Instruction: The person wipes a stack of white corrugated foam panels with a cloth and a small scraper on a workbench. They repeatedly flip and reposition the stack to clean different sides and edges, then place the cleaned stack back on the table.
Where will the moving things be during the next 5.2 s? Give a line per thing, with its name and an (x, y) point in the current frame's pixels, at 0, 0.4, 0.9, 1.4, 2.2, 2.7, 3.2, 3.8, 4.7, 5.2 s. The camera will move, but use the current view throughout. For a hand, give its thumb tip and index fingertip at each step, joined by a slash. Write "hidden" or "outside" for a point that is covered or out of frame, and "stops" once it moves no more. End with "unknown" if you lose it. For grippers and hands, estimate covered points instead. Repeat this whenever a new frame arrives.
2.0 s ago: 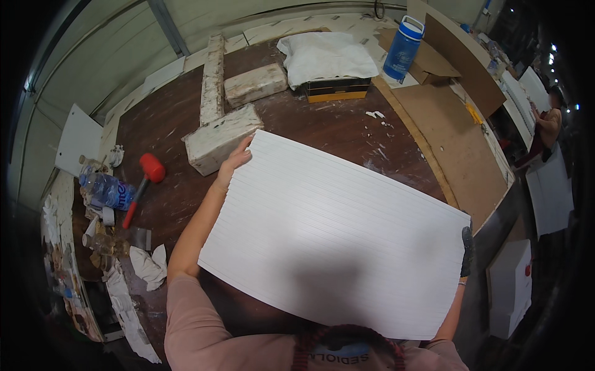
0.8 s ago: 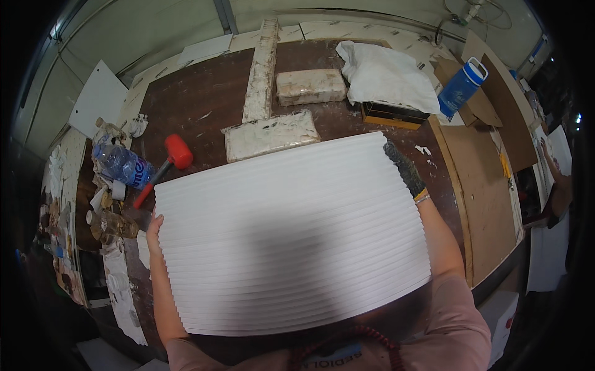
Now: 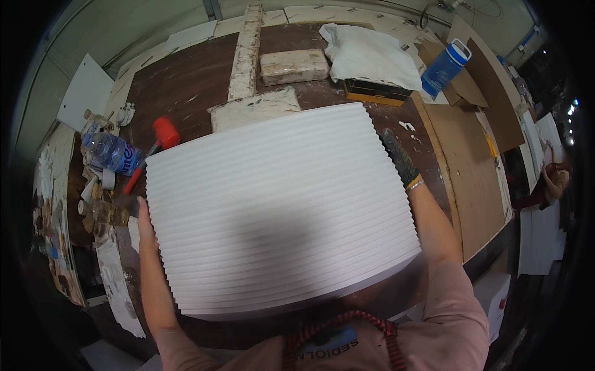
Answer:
small flat scraper: hidden hidden hidden hidden hidden hidden (132, 328) (129, 312) (121, 317) (119, 315)
left hand: (140, 196)/(153, 192) (153, 207)/(160, 202) (154, 197)/(160, 193) (141, 223)/(154, 215) (173, 257)/(164, 242) (181, 276)/(179, 266) (178, 284)/(185, 273) (140, 308)/(136, 306) (119, 285)/(120, 284) (107, 286)/(108, 288)
right hand: (385, 138)/(376, 133) (389, 164)/(383, 154) (381, 140)/(371, 133) (417, 161)/(396, 158) (389, 221)/(411, 198) (327, 260)/(341, 224) (337, 247)/(347, 217) (261, 286)/(250, 273) (145, 307)/(147, 297) (140, 304)/(145, 304)

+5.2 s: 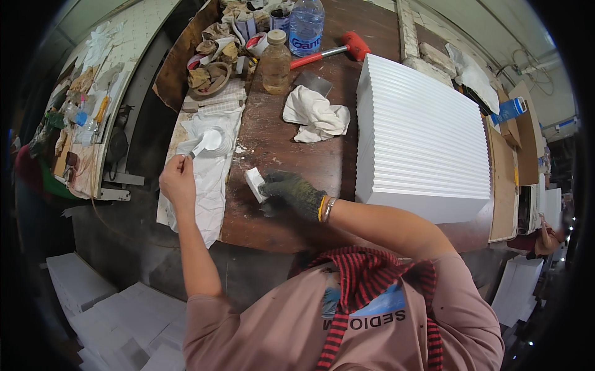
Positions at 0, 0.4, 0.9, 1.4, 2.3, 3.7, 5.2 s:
small flat scraper: (257, 184) (255, 183) (223, 150) (214, 145) (225, 136) (296, 133) (435, 179)
thin metal putty blade: (199, 148) (204, 142) (196, 150) (205, 147) (228, 148) (201, 151) (206, 149)
crumpled white cloth: (315, 115) (315, 115) (315, 115) (315, 115) (315, 115) (315, 115) (334, 227)
left hand: (187, 158)/(185, 162) (198, 145)/(193, 149) (187, 166)/(188, 168) (208, 168)/(208, 171) (228, 171)/(227, 170) (201, 158)/(196, 156) (355, 225)/(349, 216)
right hand: (261, 186)/(262, 189) (262, 186)/(260, 190) (238, 149)/(235, 154) (234, 139)/(229, 143) (242, 136)/(239, 140) (324, 143)/(313, 132) (431, 182)/(438, 180)

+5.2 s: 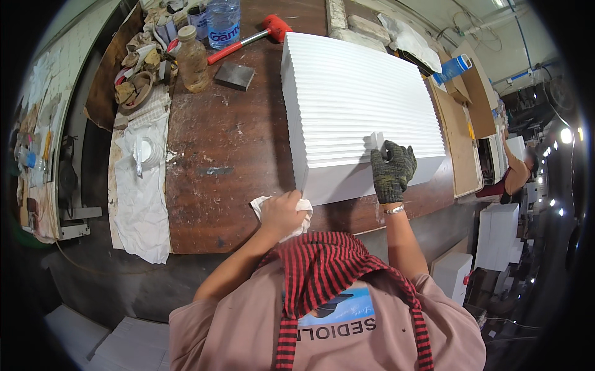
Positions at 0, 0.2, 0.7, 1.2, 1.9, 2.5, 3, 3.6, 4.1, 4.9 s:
small flat scraper: (377, 144) (306, 149) (302, 142) (361, 124) (438, 139) (297, 160) (437, 148) (327, 139) (438, 124) (408, 107)
crumpled white cloth: (283, 215) (279, 215) (280, 216) (276, 218) (269, 218) stops
left hand: (304, 209)/(296, 200) (302, 213)/(292, 204) (299, 209)/(290, 203) (287, 206)/(282, 204) (275, 206)/(270, 202) (280, 206)/(275, 197) (274, 206)/(271, 202) (270, 207)/(267, 202) (271, 209)/(270, 199) (275, 210)/(272, 205)
right hand: (375, 148)/(383, 145) (312, 163)/(317, 154) (316, 149)/(321, 136) (359, 131)/(354, 118) (435, 141)/(441, 141) (305, 170)/(306, 171) (435, 151)/(439, 151) (334, 146)/(336, 149) (437, 124)/(436, 127) (408, 109)/(408, 110)

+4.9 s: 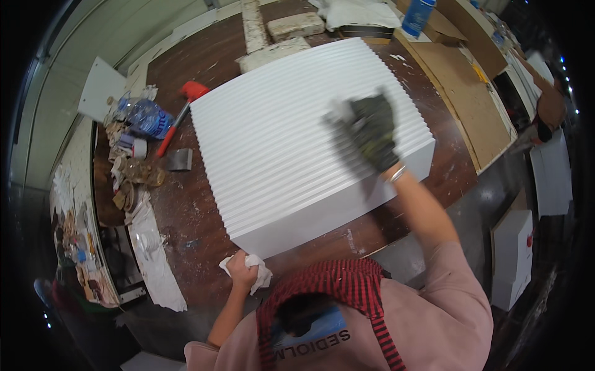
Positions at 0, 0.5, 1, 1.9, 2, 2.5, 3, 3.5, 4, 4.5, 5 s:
small flat scraper: (338, 111) (275, 119) (235, 128) (220, 123) (204, 160) (387, 70) (202, 200) (410, 77) (311, 98) (289, 119) (331, 77)
left hand: (253, 259)/(250, 255) (260, 258)/(254, 254) (263, 256)/(257, 252) (265, 257)/(259, 253) (266, 258)/(259, 254) (263, 260)/(256, 256) (257, 262)/(251, 258) stops
right hand: (337, 115)/(342, 113) (276, 123)/(275, 122) (237, 132)/(242, 131) (228, 121)/(232, 120) (216, 163)/(219, 157) (386, 74)/(395, 75) (214, 203)/(218, 201) (403, 75)/(412, 74) (320, 98)/(320, 103) (301, 122)/(305, 119) (327, 84)/(337, 86)

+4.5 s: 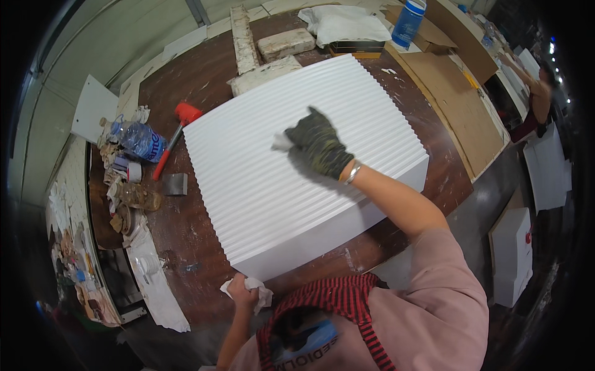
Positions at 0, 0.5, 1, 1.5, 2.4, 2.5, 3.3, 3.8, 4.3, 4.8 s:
small flat scraper: (283, 142) (324, 99) (378, 93) (289, 179) (317, 100) (353, 81) (377, 66) (329, 71) (209, 197) (201, 171)
left hand: (254, 281)/(247, 280) (253, 282)/(247, 278) (251, 281)/(243, 273) (248, 280)/(242, 272) (250, 280)/(242, 273) (250, 281)/(242, 274) (246, 284)/(240, 277) (249, 285)/(242, 277) (258, 286)/(250, 280) (267, 282)/(258, 276)
right hand: (295, 145)/(299, 142) (320, 106)/(330, 108) (382, 97)/(381, 90) (297, 180)/(304, 183) (322, 101)/(327, 105) (355, 82)/(359, 87) (373, 60)/(376, 62) (333, 72)/(334, 72) (226, 196)/(223, 189) (211, 173)/(207, 165)

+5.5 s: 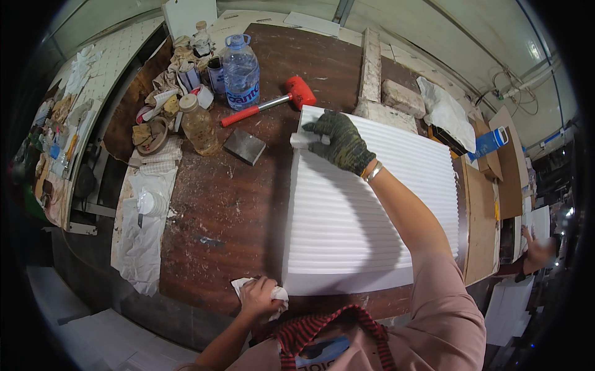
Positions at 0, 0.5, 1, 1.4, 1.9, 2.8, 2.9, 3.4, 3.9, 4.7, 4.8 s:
small flat scraper: (301, 140) (320, 105) (296, 101) (387, 120) (389, 116) (422, 132) (442, 140) (304, 126) (405, 143) (406, 130) (436, 140)
crumpled white cloth: (261, 295) (261, 295) (259, 297) (252, 296) (245, 297) (233, 295) (236, 295) (233, 293) (239, 295) stops
left hand: (279, 296)/(273, 286) (278, 295)/(273, 287) (276, 297)/(270, 287) (268, 296)/(261, 286) (260, 297)/(251, 288) (253, 299)/(238, 285) (258, 302)/(243, 284) (250, 296)/(241, 284) (248, 298)/(244, 288) (254, 297)/(247, 287) (255, 297)/(247, 287)
right hand: (311, 146)/(310, 133) (321, 110)/(326, 112) (304, 108)/(308, 104) (384, 119)/(394, 127) (386, 119)/(390, 127) (426, 136)/(426, 136) (442, 144)/(446, 145) (307, 139)/(307, 135) (407, 143)/(408, 152) (408, 134)/(407, 136) (438, 142)/(440, 145)

